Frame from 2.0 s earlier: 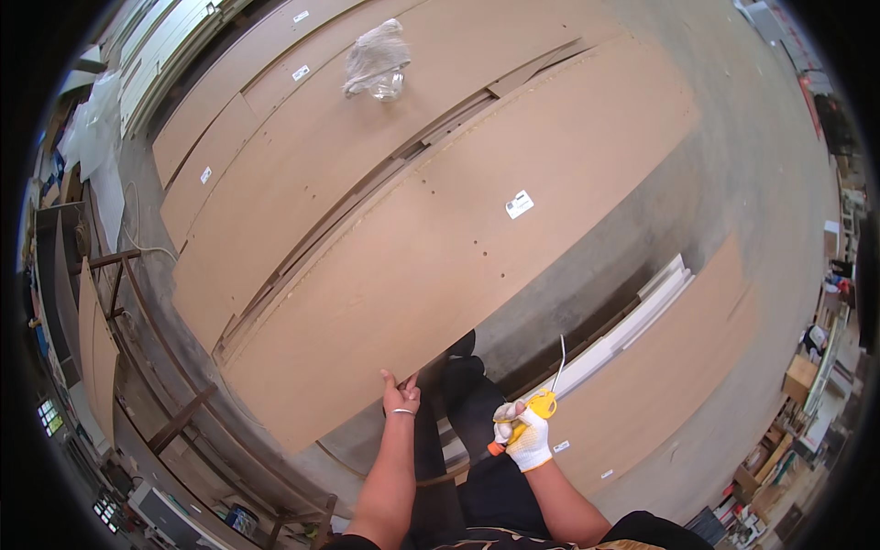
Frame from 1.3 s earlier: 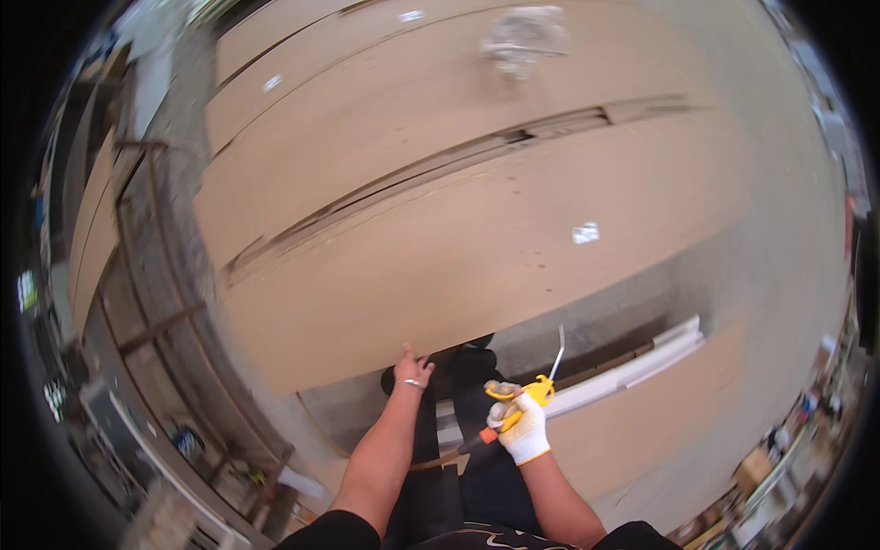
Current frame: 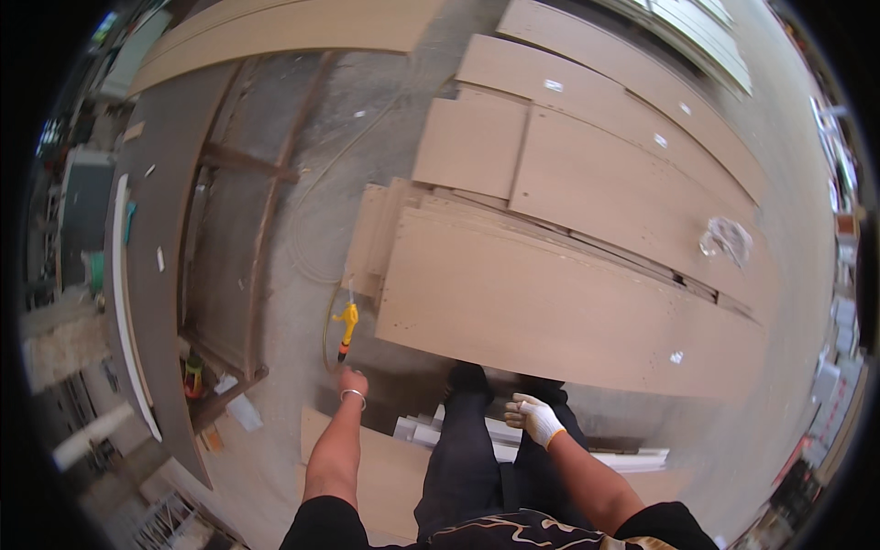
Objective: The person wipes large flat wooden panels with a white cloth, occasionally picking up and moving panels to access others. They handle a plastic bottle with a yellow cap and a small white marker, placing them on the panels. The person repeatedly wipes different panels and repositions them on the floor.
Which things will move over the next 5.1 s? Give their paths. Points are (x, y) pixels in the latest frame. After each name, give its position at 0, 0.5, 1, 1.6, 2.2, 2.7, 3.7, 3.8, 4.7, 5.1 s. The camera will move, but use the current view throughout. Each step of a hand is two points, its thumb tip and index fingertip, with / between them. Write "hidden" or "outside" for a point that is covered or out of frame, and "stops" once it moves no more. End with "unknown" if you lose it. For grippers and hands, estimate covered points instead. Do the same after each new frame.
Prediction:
yellow air blow gun with hose: (349, 319) (432, 374) stops
white wiping cloth: (727, 241) (727, 241) (713, 230) (691, 358) (753, 434) (729, 414) (806, 399) (799, 392) (800, 393) (755, 374)
clear plastic bottle with yellow cap: hidden hidden hidden hidden (721, 392) (743, 394) (754, 403) (749, 404) (745, 373) (742, 368)
left hand: (357, 370)/(352, 369) (438, 382)/(440, 383) (565, 417)/(562, 413) (664, 371)/(673, 356) (678, 385)/(694, 357) (703, 381)/(717, 357) (721, 395)/(722, 378) (714, 395)/(716, 379) (710, 367)/(712, 348) (708, 363)/(709, 343)
right hand: (517, 402)/(509, 394) (621, 349)/(631, 331) (715, 236)/(716, 225) (688, 370)/(691, 359) (745, 462)/(750, 434) (728, 428)/(731, 411) (806, 419)/(810, 384) (806, 399)/(805, 374) (806, 409)/(808, 384) (757, 387)/(757, 371)

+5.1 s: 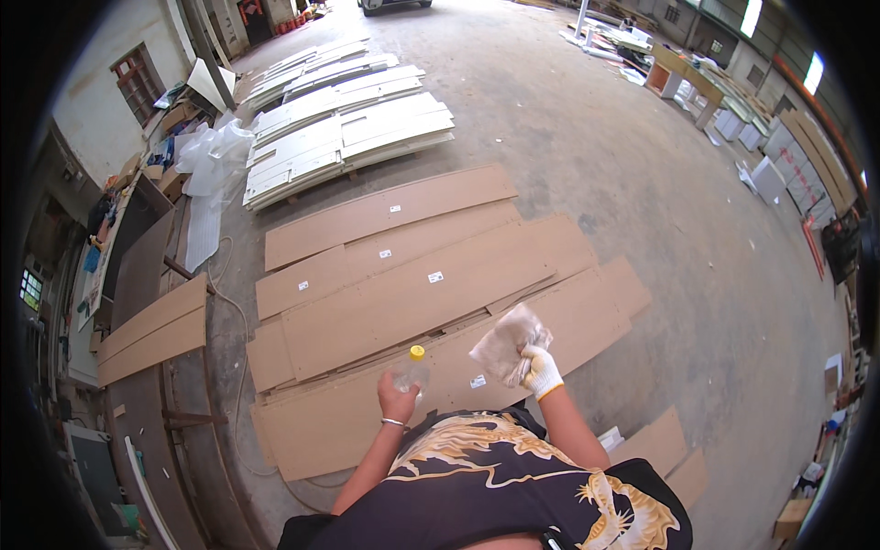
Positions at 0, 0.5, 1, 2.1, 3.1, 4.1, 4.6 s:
white wiping cloth: (509, 344) (498, 345) (517, 342) (597, 372) (593, 269) (624, 320) (520, 396)
clear plastic bottle with yellow cap: (411, 373) (427, 344) (466, 310) (472, 268) stops
left hand: (417, 385)/(399, 375) (416, 356)/(418, 334) (461, 316)/(473, 303) (451, 278)/(437, 274) (508, 334)/(503, 313) (512, 333)/(507, 311) (453, 371)/(444, 353)
right hand: (519, 351)/(515, 337) (515, 350)/(507, 333) (541, 337)/(524, 325) (598, 373)/(594, 371) (580, 273)/(588, 265) (614, 323)/(626, 319) (523, 399)/(532, 385)

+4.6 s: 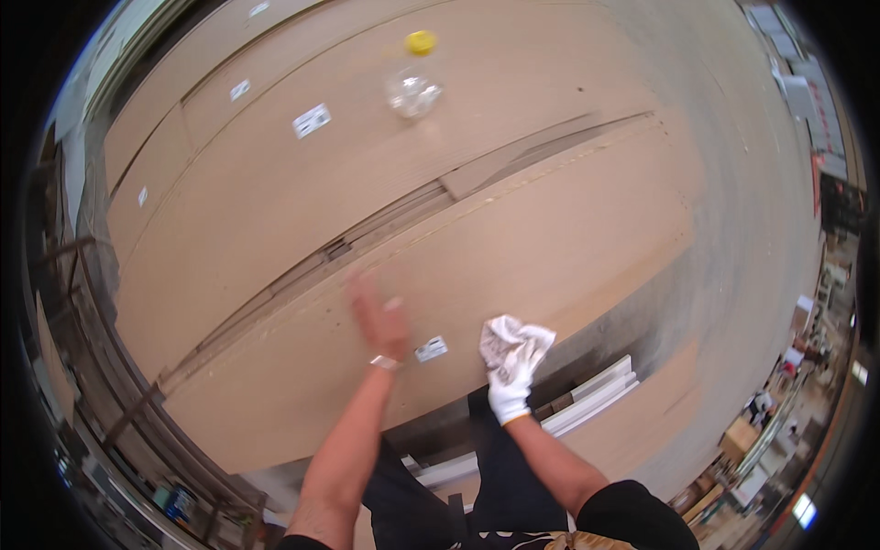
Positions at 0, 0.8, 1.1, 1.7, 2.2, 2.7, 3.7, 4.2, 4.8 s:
white wiping cloth: (513, 342) (471, 193) (263, 328) (223, 364) (173, 391) (180, 426) (292, 454) (488, 391) (416, 396)
left hand: (385, 308)/(362, 279) (279, 410)/(255, 409) (288, 403)/(260, 403) (251, 418)/(232, 425) (256, 412)/(239, 415) (250, 408)/(239, 406) (360, 470)/(355, 455) (260, 420)/(248, 406) (315, 353)/(305, 328)
right hand: (517, 348)/(534, 323) (448, 211)/(445, 180) (271, 344)/(258, 319) (227, 368)/(214, 360) (181, 401)/(173, 386) (197, 441)/(193, 439) (306, 462)/(295, 464) (495, 407)/(474, 401) (425, 412)/(415, 396)

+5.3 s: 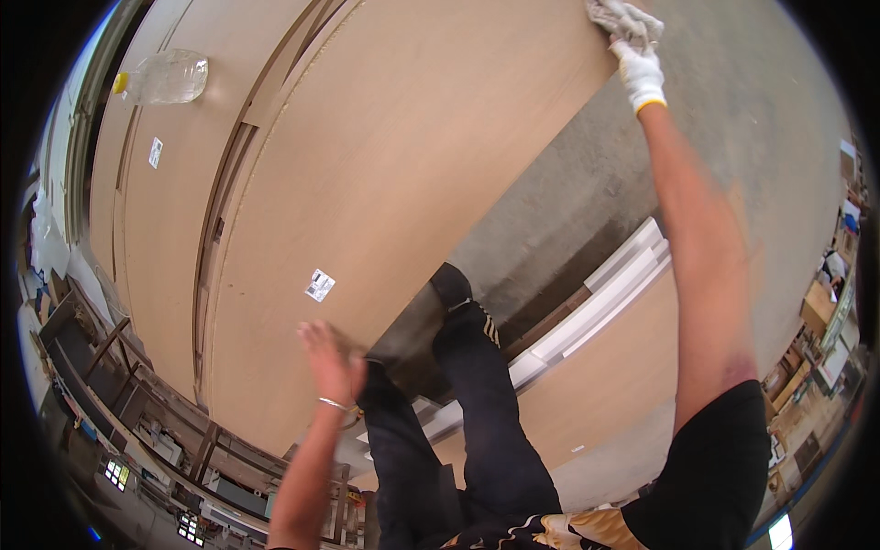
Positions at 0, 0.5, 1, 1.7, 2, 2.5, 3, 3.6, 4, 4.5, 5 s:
white wiping cloth: (623, 22) (416, 294) (531, 319) (458, 348) (458, 348) (453, 364) (457, 369) (517, 335) (460, 251) (661, 171) (611, 42)
long wooden panel: (357, 192) (357, 192) (373, 284) (203, 191) (265, 155) (325, 193) (339, 257) (397, 258) stops
left hand: (349, 354)/(318, 322) (391, 292)/(361, 259) (419, 359)/(404, 327) (118, 263)/(117, 288) (107, 183)/(113, 211) (194, 164)/(194, 185) (253, 222)/(249, 236) (284, 244)/(268, 217) (334, 213)/(291, 193) (343, 228)/(297, 201) (350, 230)/(303, 203)
right hand: (605, 37)/(611, 29) (429, 309)/(425, 279) (542, 298)/(529, 285) (473, 349)/(475, 330) (479, 343)/(477, 325) (471, 368)/(476, 349) (480, 374)/(478, 356) (490, 348)/(498, 333) (453, 279)/(463, 255) (639, 175)/(667, 168) (601, 53)/(605, 25)

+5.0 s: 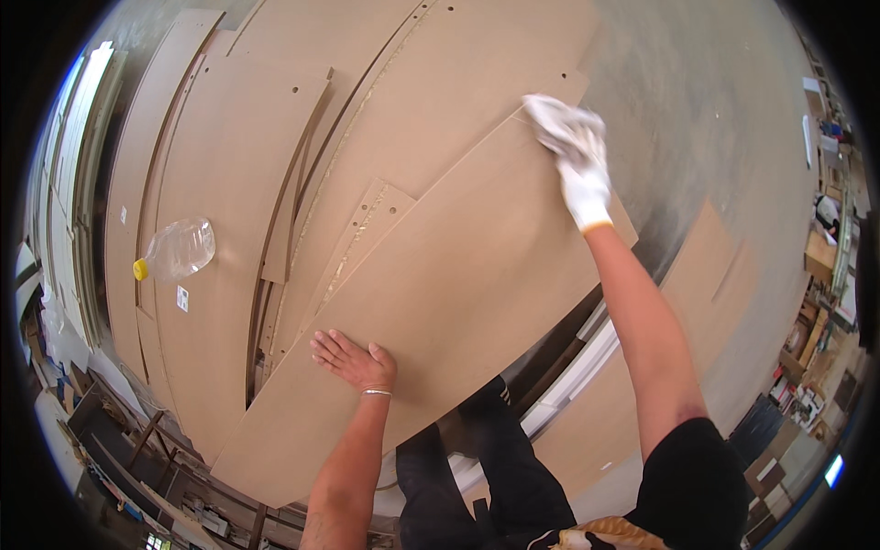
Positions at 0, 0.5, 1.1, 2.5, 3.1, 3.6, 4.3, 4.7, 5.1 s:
white wiping cloth: (564, 128) (384, 229) (279, 352) (274, 497) (281, 496) (371, 455) (394, 438) (541, 297) (557, 285)
left hand: (372, 343)/(329, 329) (384, 337)/(339, 323) (315, 431)/(290, 430) (282, 460)/(269, 458) (282, 459)/(277, 454) (401, 489)/(397, 480) (322, 357)/(302, 337) (389, 230)/(345, 220) (382, 221)/(337, 226)
right hand: (556, 142)/(556, 111) (386, 264)/(366, 231) (298, 361)/(267, 344) (280, 499)/(279, 497) (287, 494)/(283, 493) (381, 459)/(373, 459) (395, 454)/(393, 443) (508, 331)/(520, 308) (552, 305)/(551, 287)

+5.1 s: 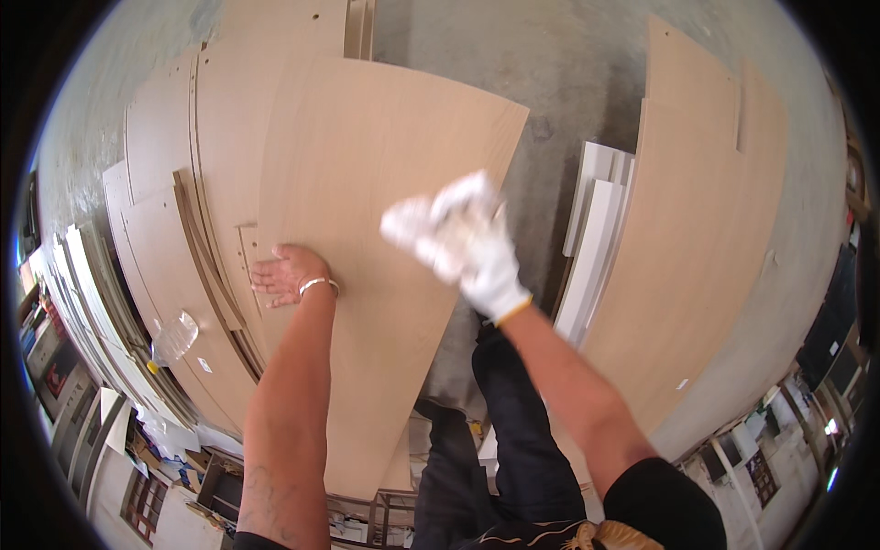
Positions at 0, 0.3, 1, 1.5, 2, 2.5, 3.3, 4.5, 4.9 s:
white wiping cloth: (440, 224) (484, 149) (274, 82) (247, 131) (220, 202) stops
small white marker: hidden hidden hidden hidden hidden hidden hidden outside (374, 519)
left hand: (275, 247)/(252, 268) (281, 251)/(256, 271) (303, 250)/(270, 266) (308, 244)/(273, 262) (305, 245)/(273, 263) (299, 245)/(267, 263) (376, 325)/(343, 305) outside/(421, 549) (375, 521)/(374, 515)
right hand: (445, 250)/(434, 231) (480, 174)/(493, 125) (291, 103)/(278, 76) (255, 153)/(249, 120) (248, 230)/(240, 229) (356, 238)/(345, 210) (397, 299)/(366, 281) (358, 461)/(343, 467) (358, 484)/(351, 481)

